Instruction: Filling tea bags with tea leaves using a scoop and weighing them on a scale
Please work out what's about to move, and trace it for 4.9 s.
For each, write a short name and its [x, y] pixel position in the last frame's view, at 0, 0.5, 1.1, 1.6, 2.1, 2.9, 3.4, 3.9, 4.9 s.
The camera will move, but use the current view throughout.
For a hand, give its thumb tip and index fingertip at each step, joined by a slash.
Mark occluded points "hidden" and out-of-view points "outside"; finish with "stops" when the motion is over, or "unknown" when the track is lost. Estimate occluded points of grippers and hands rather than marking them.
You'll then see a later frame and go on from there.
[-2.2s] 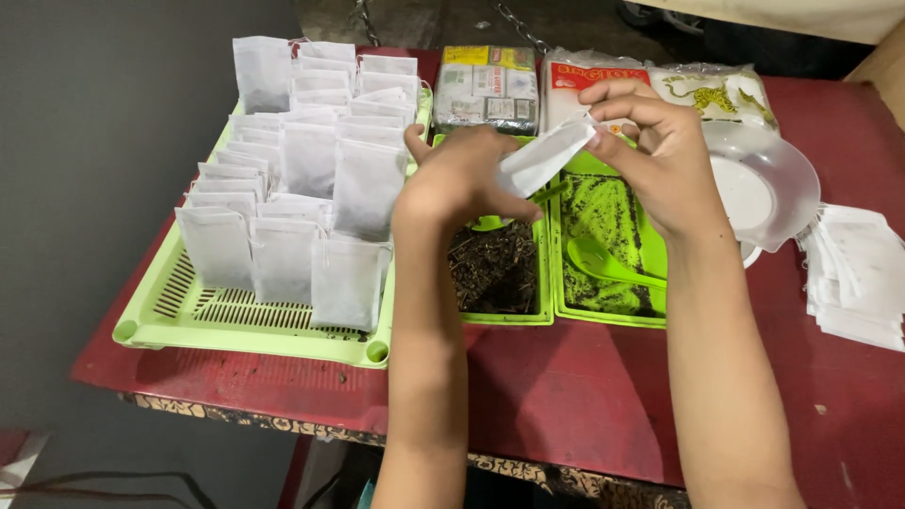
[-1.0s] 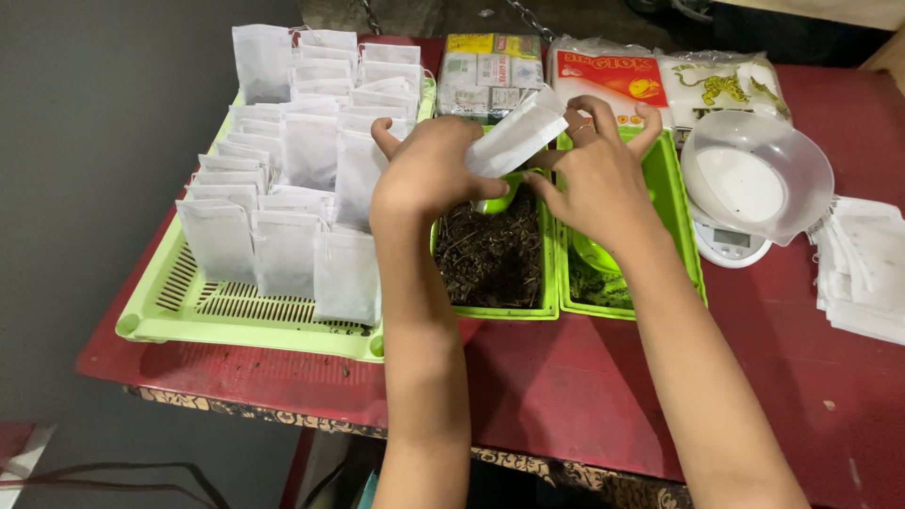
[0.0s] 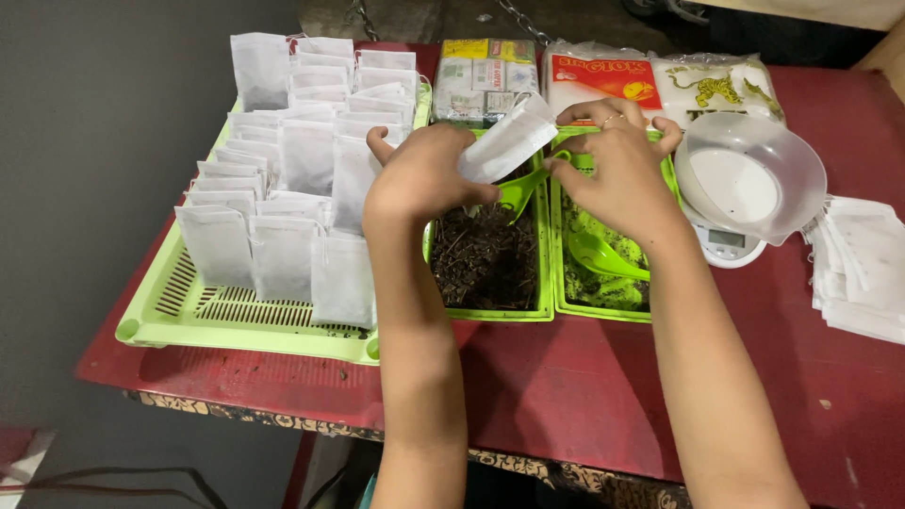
white drawstring tea bag: [509, 140] [492, 145] [507, 158] [507, 163] [505, 136] [555, 129] [583, 120] [590, 123] [593, 102]
green plastic spoon: [523, 188] [550, 167] [609, 101] [565, 90] [525, 194] [510, 211] stops
left hand: [497, 203]/[472, 167] [484, 201]/[457, 185] [495, 213]/[467, 193] [511, 206]/[482, 182] [506, 179]/[473, 164] [556, 209]/[534, 155] [574, 176]/[568, 133] [569, 190]/[552, 155] [573, 180]/[549, 165]
right hand: [549, 167]/[554, 166] [588, 133]/[596, 147] [685, 69]/[681, 74] [637, 91]/[629, 77] [558, 170]/[573, 173] [584, 131]/[580, 124] [572, 148]/[578, 142] [581, 155]/[579, 143] [574, 141]/[574, 115]

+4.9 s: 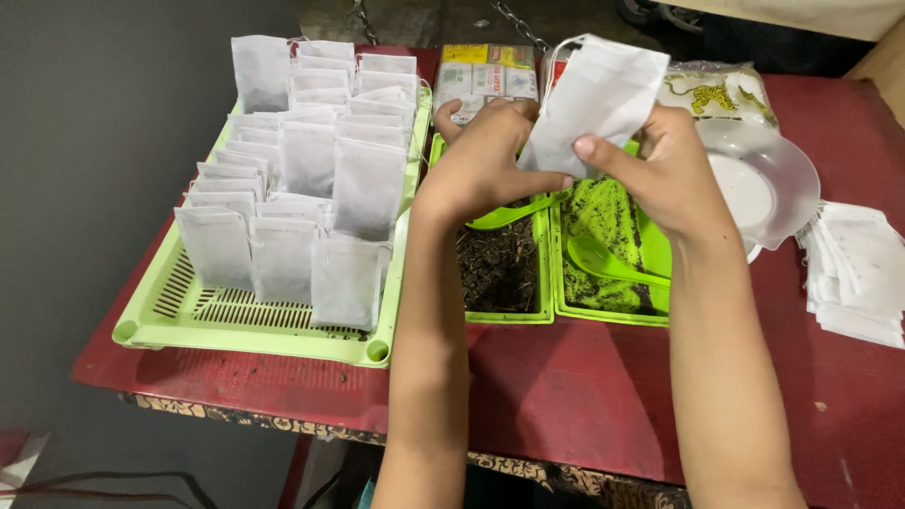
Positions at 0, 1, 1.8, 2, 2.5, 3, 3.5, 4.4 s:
white drawstring tea bag: [594, 106] [584, 84] [595, 110] [593, 114] [595, 92] [592, 73] [607, 74] [606, 113]
left hand: [574, 183]/[549, 168] [574, 144]/[549, 106] [559, 133]/[544, 139] [571, 131]/[568, 143] [599, 158]/[582, 147] [571, 143]/[573, 139] [590, 146]/[546, 160] [595, 139]/[557, 156]
right hand: [575, 144]/[575, 119] [580, 132]/[577, 118] [611, 129]/[608, 125] [603, 138]/[605, 125] [612, 115]/[606, 107] [617, 119]/[613, 105] [604, 124]/[610, 111] [608, 136]/[610, 134]

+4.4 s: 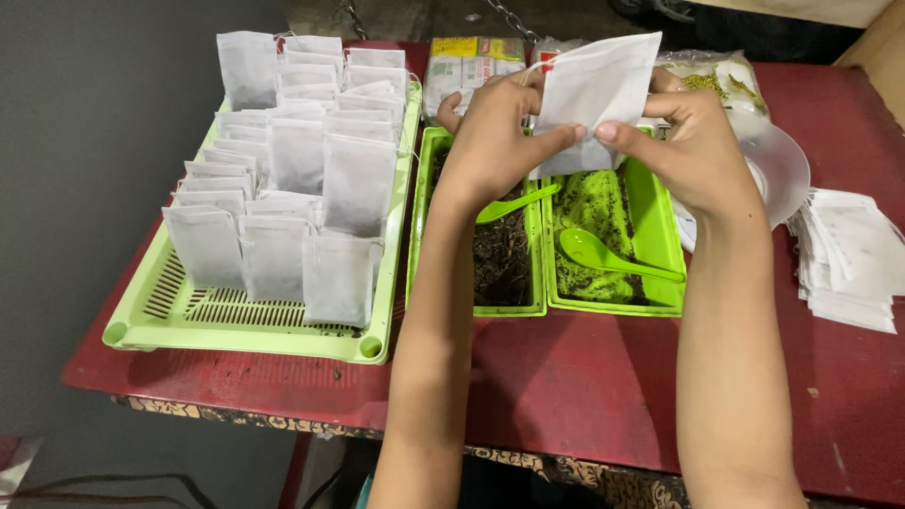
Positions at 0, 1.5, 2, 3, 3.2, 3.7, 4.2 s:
white drawstring tea bag: [594, 103] [769, 98] [749, 126] [738, 122] [741, 122] [755, 115] [624, 61]
left hand: [584, 129]/[546, 148] [729, 105]/[710, 113] [713, 123]/[705, 122] [736, 96]/[698, 98] [722, 114]/[710, 110] [725, 110]/[717, 109] [576, 39]/[577, 36]
right hand: [597, 127]/[598, 124] [791, 109]/[798, 111] [774, 145]/[776, 144] [772, 136]/[770, 123] [772, 135]/[778, 117] [782, 123]/[788, 119] [658, 71]/[674, 69]

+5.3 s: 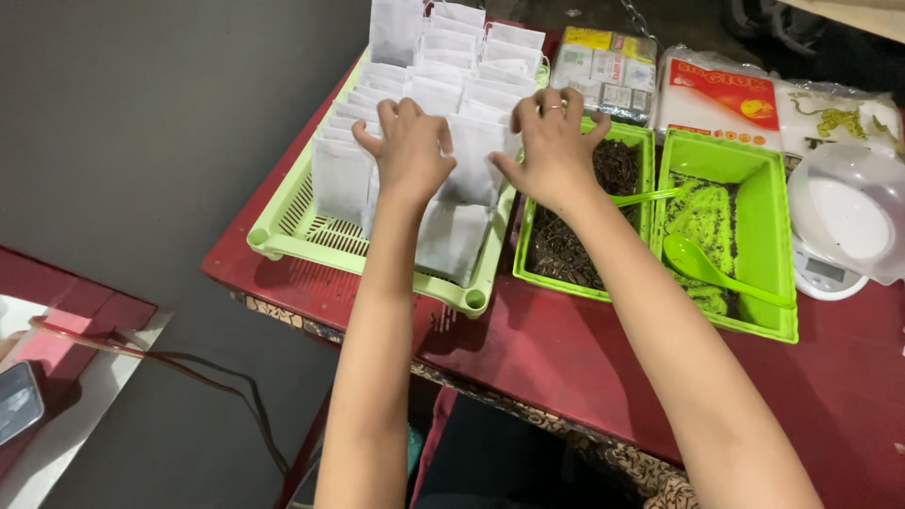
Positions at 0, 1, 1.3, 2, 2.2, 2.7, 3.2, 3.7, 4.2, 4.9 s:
white drawstring tea bag: hidden hidden hidden hidden outside outside outside [899, 151] [728, 144] [743, 147]
left hand: [447, 153]/[441, 152] [599, 123]/[603, 107] [766, 144]/[783, 122] outside outside outside outside [881, 135]/[888, 126] [703, 140]/[712, 139] [726, 115]/[725, 111]
right hand: [498, 158]/[518, 136] [637, 132]/[635, 127] [813, 140]/[807, 133] outside outside outside outside outside [745, 140]/[740, 124] [796, 131]/[800, 120]

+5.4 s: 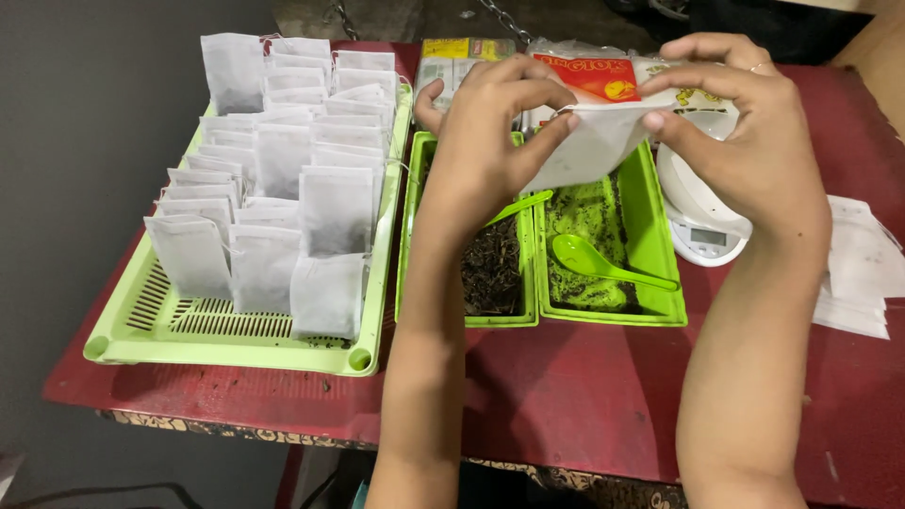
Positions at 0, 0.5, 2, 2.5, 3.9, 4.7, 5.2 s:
green plastic spoon: [509, 209] [509, 209] [509, 209] [509, 209] [509, 209] [509, 209] [484, 201]
white drawstring tea bag: [591, 144] [603, 156] [585, 156] [568, 167] [591, 133] [493, 153] [470, 149]
left hand: [575, 120]/[575, 115] [584, 152]/[576, 117] [582, 141]/[586, 129] [556, 127]/[554, 128] [575, 222]/[560, 93] [468, 190]/[461, 169] [446, 189]/[437, 172]
right hand: [645, 114]/[649, 82] [611, 133]/[634, 118] [582, 161]/[611, 144] [591, 137]/[595, 123] [632, 103]/[636, 88] [533, 197]/[543, 188] [527, 195]/[524, 187]

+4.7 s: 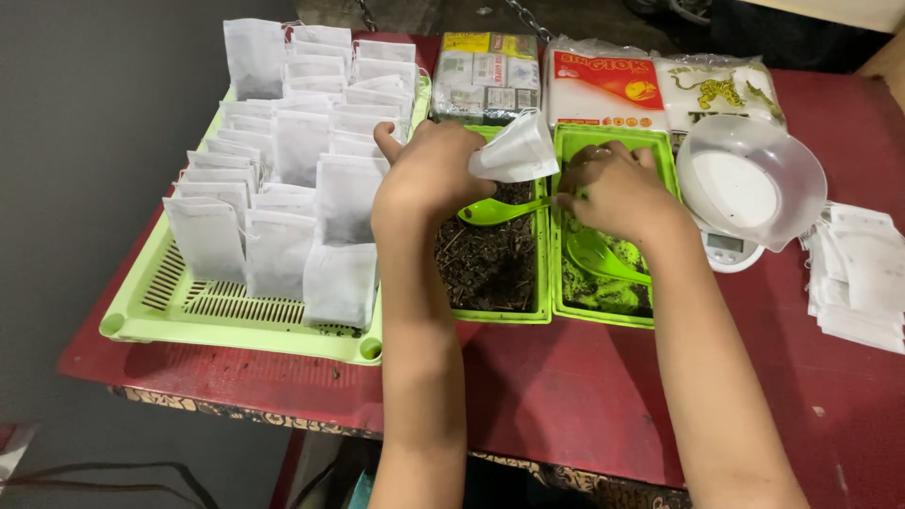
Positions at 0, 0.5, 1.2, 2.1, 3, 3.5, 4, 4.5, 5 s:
green plastic spoon: [502, 211] [504, 198] [533, 231] [514, 227] [508, 222] [507, 201] [518, 190] [593, 139] [598, 108]
white drawstring tea bag: [515, 151] [493, 146] [487, 148] [466, 136] [477, 141] [483, 142] [488, 153] [484, 155] [525, 152]
left hand: [487, 187]/[481, 166] [466, 186]/[457, 167] [456, 183]/[455, 179] [445, 178]/[443, 175] [446, 174]/[448, 173] [451, 176]/[453, 158] [452, 180]/[457, 159] [447, 189]/[444, 190] [509, 198]/[494, 201]
right hand: [552, 197]/[562, 189] [546, 194]/[544, 186] [556, 228]/[546, 216] [518, 219]/[531, 223] [514, 211]/[518, 202] [525, 200]/[529, 196] [547, 166]/[555, 170] [646, 96]/[653, 130] [638, 87]/[638, 82]

